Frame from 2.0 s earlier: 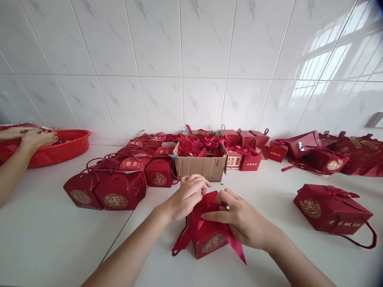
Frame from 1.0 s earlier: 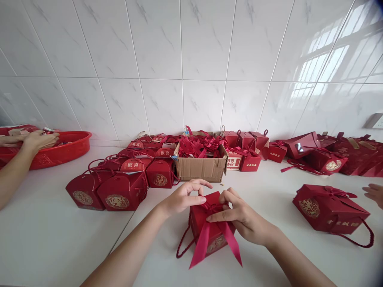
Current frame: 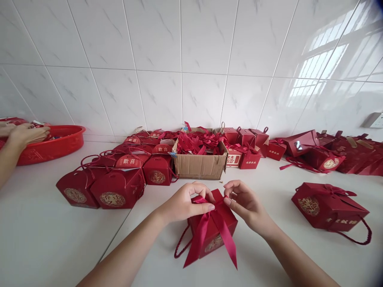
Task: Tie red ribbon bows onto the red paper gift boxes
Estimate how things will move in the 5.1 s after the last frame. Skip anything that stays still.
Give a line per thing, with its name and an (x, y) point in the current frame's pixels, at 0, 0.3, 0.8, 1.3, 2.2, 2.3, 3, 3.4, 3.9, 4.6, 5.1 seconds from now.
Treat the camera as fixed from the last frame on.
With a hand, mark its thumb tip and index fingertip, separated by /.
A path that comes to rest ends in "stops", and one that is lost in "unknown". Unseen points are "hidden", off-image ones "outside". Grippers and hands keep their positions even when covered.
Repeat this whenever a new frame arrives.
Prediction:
red paper gift box: (212, 227) (212, 226) (212, 227) (213, 229) (213, 232) (212, 233) (211, 232) (211, 232) (212, 232) (214, 237) (223, 211)
red satin ribbon: (214, 206) (215, 209) (215, 209) (217, 209) (217, 210) (217, 210) (216, 214) (212, 211) (211, 211) (212, 216) (221, 192)
left hand: (214, 208)/(195, 203) (216, 215)/(194, 205) (216, 218)/(197, 209) (219, 205)/(198, 209) (219, 209)/(203, 211) (219, 210)/(204, 212) (217, 215)/(195, 205) (211, 204)/(199, 205) (204, 187)/(205, 200) (209, 186)/(212, 200) (220, 203)/(213, 198)
right hand: (227, 197)/(226, 191) (228, 199)/(228, 195) (230, 200)/(230, 198) (231, 201)/(231, 199) (228, 206)/(234, 209) (229, 205)/(235, 213) (234, 207)/(243, 217) (235, 204)/(238, 205) (219, 214)/(214, 207) (216, 216)/(215, 217) (226, 190)/(225, 192)

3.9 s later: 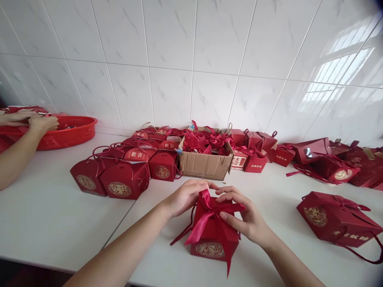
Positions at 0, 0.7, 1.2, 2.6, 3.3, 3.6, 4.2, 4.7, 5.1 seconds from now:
red paper gift box: (214, 230) (216, 236) (226, 211) (226, 217) (231, 203) (232, 201) (235, 207) (229, 202) (226, 193)
red satin ribbon: (215, 210) (214, 215) (225, 193) (222, 201) (232, 185) (234, 183) (235, 189) (229, 184) (224, 177)
left hand: (210, 186)/(209, 199) (214, 185)/(216, 200) (223, 204)/(217, 198) (206, 183)/(206, 194) (200, 175)/(204, 183) (210, 188)/(209, 190) (216, 223)/(218, 216) (220, 215)/(219, 200) (218, 205)/(215, 192)
right hand: (222, 214)/(218, 206) (219, 216)/(218, 217) (231, 192)/(229, 193) (226, 199)/(224, 201) (239, 181)/(239, 187) (255, 175)/(242, 184) (255, 177)/(239, 179) (252, 178)/(245, 187) (232, 204)/(235, 169)

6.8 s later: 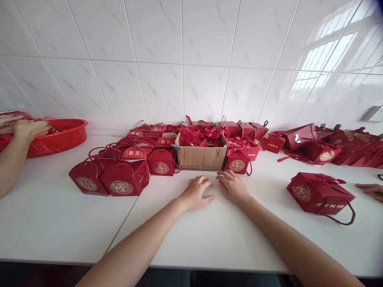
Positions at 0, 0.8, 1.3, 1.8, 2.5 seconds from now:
red paper gift box: (125, 177) (125, 177) (125, 177) (134, 179) (205, 182)
left hand: (213, 199)/(214, 188) (211, 196)/(212, 190) (174, 168)/(174, 163) (140, 181)/(133, 171) (203, 188)/(193, 160)
right hand: (221, 181)/(215, 180) (228, 180)/(224, 174) (225, 180)/(222, 173) (226, 180)/(223, 174) (226, 180)/(223, 177)

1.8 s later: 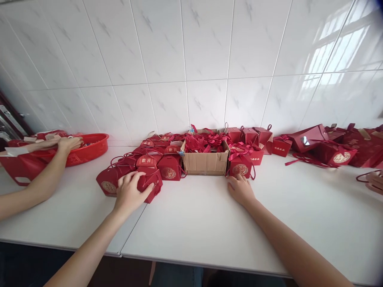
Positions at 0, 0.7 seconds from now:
red paper gift box: (147, 183) (207, 184)
left hand: (152, 184)/(146, 176) (206, 190)/(197, 164)

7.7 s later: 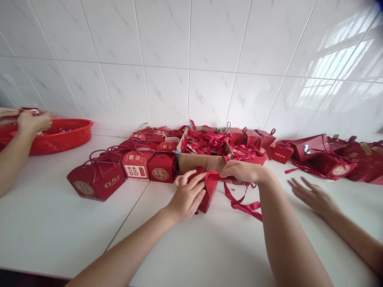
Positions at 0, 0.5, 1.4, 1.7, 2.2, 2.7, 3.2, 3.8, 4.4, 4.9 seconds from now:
red paper gift box: (205, 191) (205, 193) (200, 191) (200, 193) (202, 197) (207, 199) (207, 196) stops
red satin ribbon: (227, 187) (225, 185) (218, 180) (222, 186) (219, 194) (220, 200) (212, 181) (202, 176) (202, 175) (214, 168)
left hand: (202, 191)/(210, 183) (203, 192)/(209, 178) (192, 179)/(192, 175) (182, 172)/(176, 163) (184, 176)/(179, 165) (191, 174)/(191, 180) (185, 130)/(185, 135) (174, 125)/(174, 135) (158, 107)/(156, 118) (182, 105)/(181, 115)

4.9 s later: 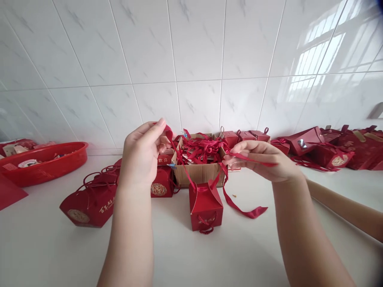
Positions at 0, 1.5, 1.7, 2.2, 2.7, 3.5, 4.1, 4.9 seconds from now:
red paper gift box: (206, 208) (211, 228) (211, 228) (211, 227) (210, 224) (218, 226) (213, 222) (213, 223)
red satin ribbon: (206, 183) (222, 198) (221, 196) (213, 173) (220, 197) (224, 200) (220, 198) (221, 201)
left hand: (166, 124)/(166, 133) (191, 137)/(189, 135) (188, 135)/(185, 131) (213, 142)/(202, 136) (201, 139)/(197, 138) (193, 134)/(189, 134) (190, 133)/(188, 134) (189, 132)/(187, 133)
right hand: (242, 153)/(233, 154) (238, 144)/(237, 145) (233, 146)/(230, 146) (215, 158)/(213, 159) (234, 142)/(231, 141) (245, 137)/(246, 136) (247, 137)/(248, 139) (246, 136)/(246, 140)

